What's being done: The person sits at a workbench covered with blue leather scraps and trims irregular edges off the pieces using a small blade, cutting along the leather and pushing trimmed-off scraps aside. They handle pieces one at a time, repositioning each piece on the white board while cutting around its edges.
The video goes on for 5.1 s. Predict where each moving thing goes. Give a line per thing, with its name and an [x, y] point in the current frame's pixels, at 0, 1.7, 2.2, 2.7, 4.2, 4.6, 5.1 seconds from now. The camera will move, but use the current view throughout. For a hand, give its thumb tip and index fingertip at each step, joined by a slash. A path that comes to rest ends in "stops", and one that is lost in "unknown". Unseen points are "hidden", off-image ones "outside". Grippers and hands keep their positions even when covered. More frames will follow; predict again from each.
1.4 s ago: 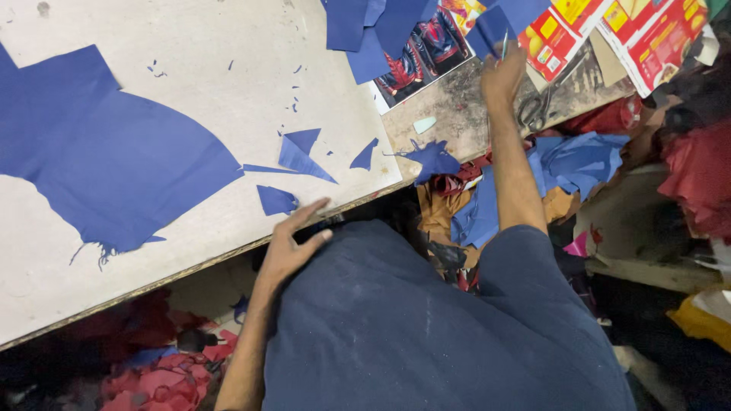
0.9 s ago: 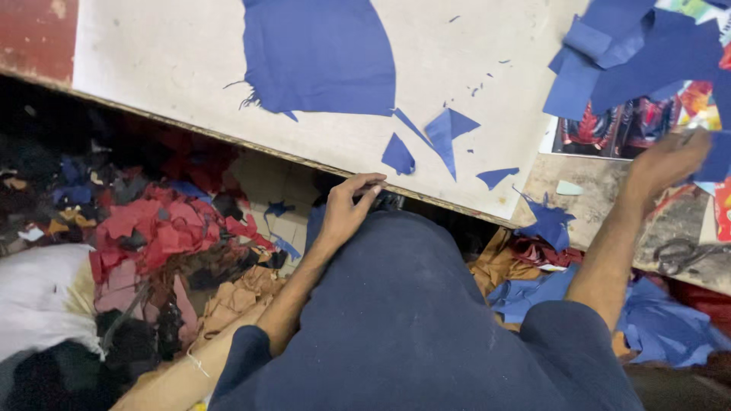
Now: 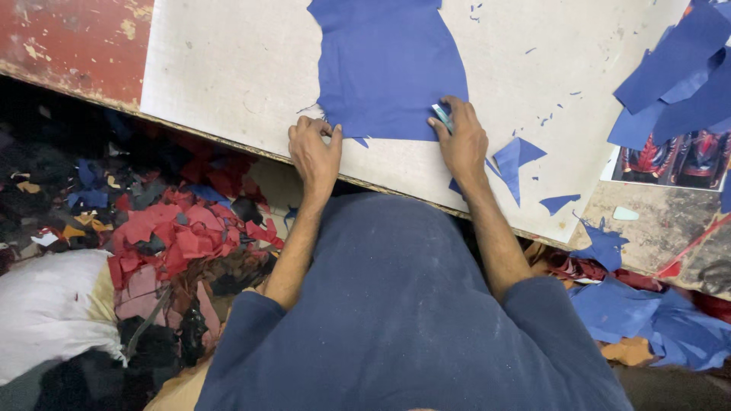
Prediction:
small teal cutting blade: [441, 115] hidden hidden [486, 102] [474, 14] [416, 120] [439, 115]
left hand: [341, 129]/[331, 133] [432, 195]/[428, 190] [429, 193]/[424, 190] [400, 128]/[405, 111] unknown

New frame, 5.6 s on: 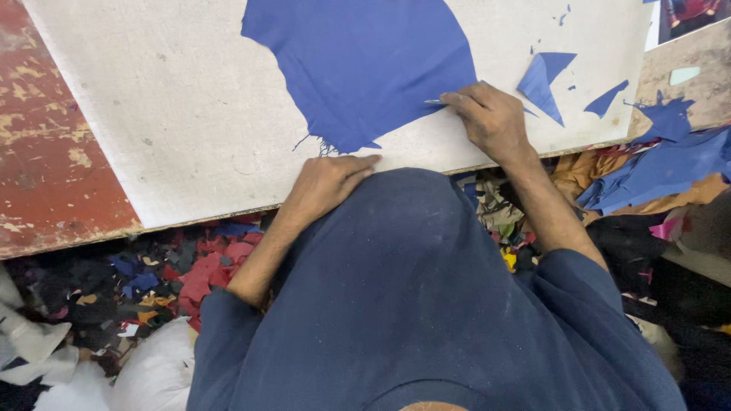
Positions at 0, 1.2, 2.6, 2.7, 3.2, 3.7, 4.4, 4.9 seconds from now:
small teal cutting blade: [435, 103] [398, 171] [676, 22] [675, 20] outside outside outside outside
cream rectangular cardboard template: hidden hidden hidden hidden hidden hidden [358, 49] [373, 60]
left hand: [366, 172]/[375, 157] [342, 76]/[308, 40] [316, 111]/[267, 114] [316, 112]/[267, 114] [326, 108]/[280, 108] [301, 152]/[278, 146] [284, 121]/[240, 130] [322, 104]/[282, 93]
right hand: [457, 103]/[448, 98] [403, 185]/[397, 174] [674, 36]/outside [676, 33]/outside outside outside outside outside

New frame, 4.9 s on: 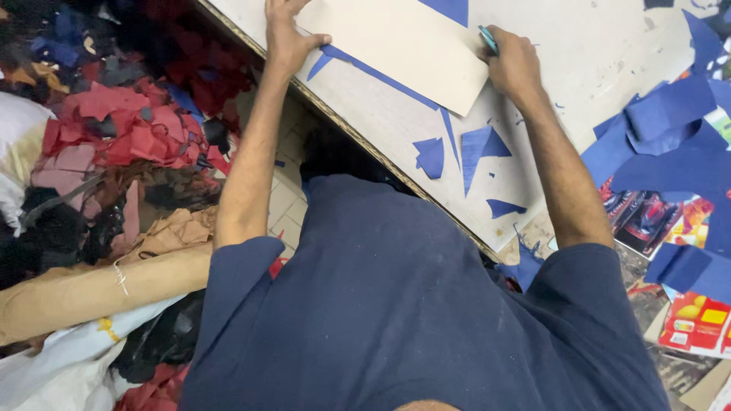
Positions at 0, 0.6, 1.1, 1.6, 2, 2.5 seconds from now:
small teal cutting blade: [489, 40] [477, 57] [489, 67] [447, 81] [407, 94] [331, 66]
cream rectangular cardboard template: [394, 48] [397, 57] [413, 56] [413, 65] [410, 63] [415, 70]
left hand: [336, 33]/outside [333, 47]/[339, 26] [326, 54]/[377, 11] [334, 73]/[369, 41] [341, 56]/[373, 36] [373, 55]/[407, 69]
right hand: [484, 51]/[483, 35] [480, 61]/[480, 53] [496, 75]/[488, 59] unknown

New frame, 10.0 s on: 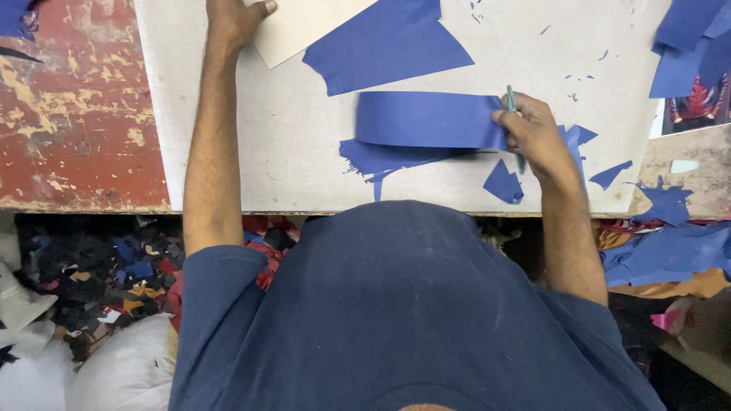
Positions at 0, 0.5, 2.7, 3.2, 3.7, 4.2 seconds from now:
small teal cutting blade: [511, 103] [488, 128] [504, 121] [489, 96] [470, 95] [329, 73]
cream rectangular cardboard template: hidden outside [408, 24] [401, 26] [403, 31] [407, 29]
rectangular blue leather strip: [432, 120] [457, 142] [648, 76] stops
right hand: [495, 110]/[495, 117] [480, 132]/[490, 119] [489, 123]/[495, 108] [477, 100]/[488, 73] [468, 101]/[471, 82] [354, 71]/[343, 69]

